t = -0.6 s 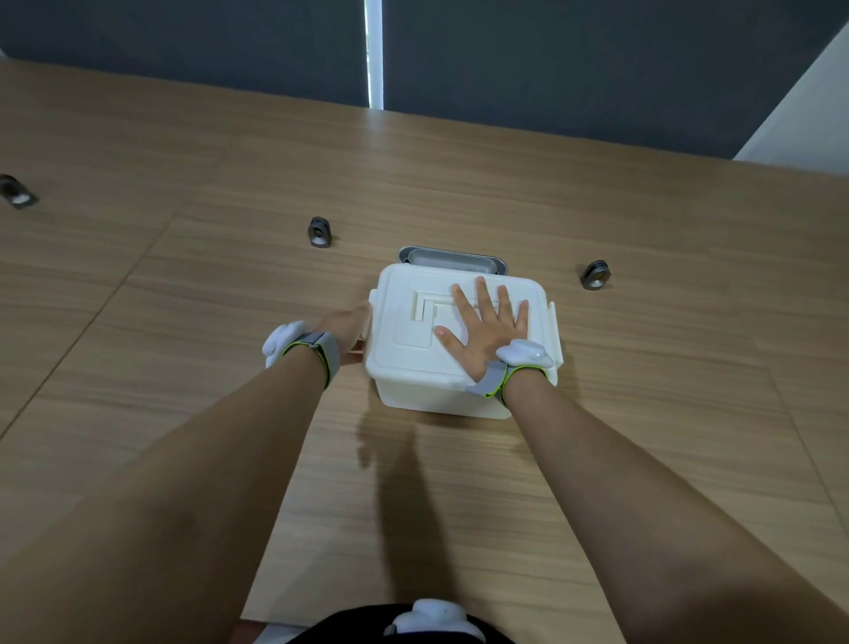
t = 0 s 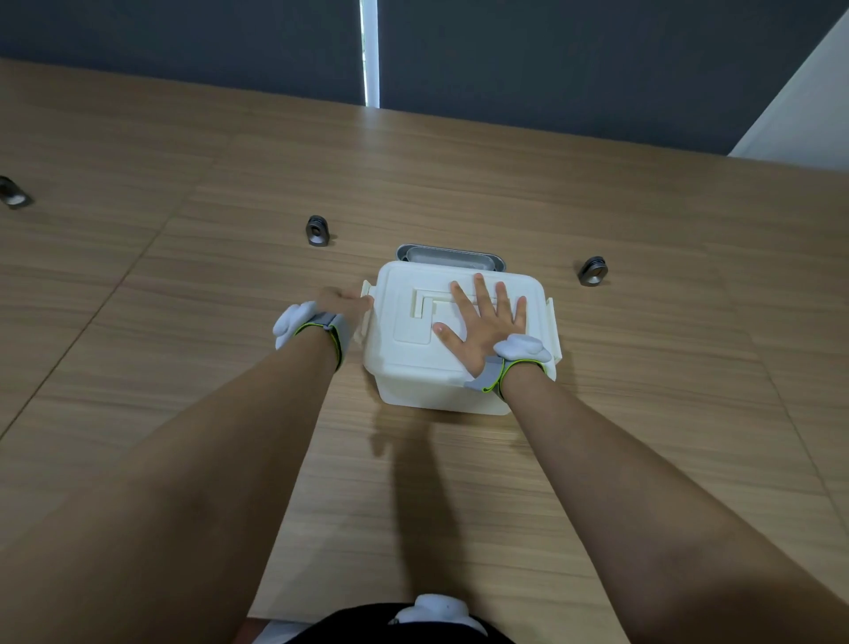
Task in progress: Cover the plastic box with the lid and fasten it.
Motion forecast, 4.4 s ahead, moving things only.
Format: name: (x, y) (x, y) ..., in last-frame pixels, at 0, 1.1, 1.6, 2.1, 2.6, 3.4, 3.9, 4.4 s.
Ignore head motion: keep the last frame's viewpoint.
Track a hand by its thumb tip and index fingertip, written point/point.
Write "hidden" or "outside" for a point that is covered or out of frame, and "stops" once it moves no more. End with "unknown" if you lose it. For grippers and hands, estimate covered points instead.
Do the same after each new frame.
white plastic box with lid: (458, 336) (458, 336) (460, 339) (442, 313) (305, 236) (206, 174) (219, 176) (219, 178)
left hand: (371, 289)/(362, 315) (381, 298)/(363, 311) (395, 321)/(384, 341) (371, 295)/(360, 317) (228, 215)/(226, 234) (147, 185)/(147, 192) (166, 185)/(169, 196) (165, 179)/(172, 207)
right hand: (438, 323)/(457, 282) (500, 300)/(521, 267) (520, 321)/(533, 344) (512, 288)/(525, 310) (385, 216)/(408, 242) (282, 170)/(298, 191) (285, 172)/(301, 190) (287, 180)/(292, 192)

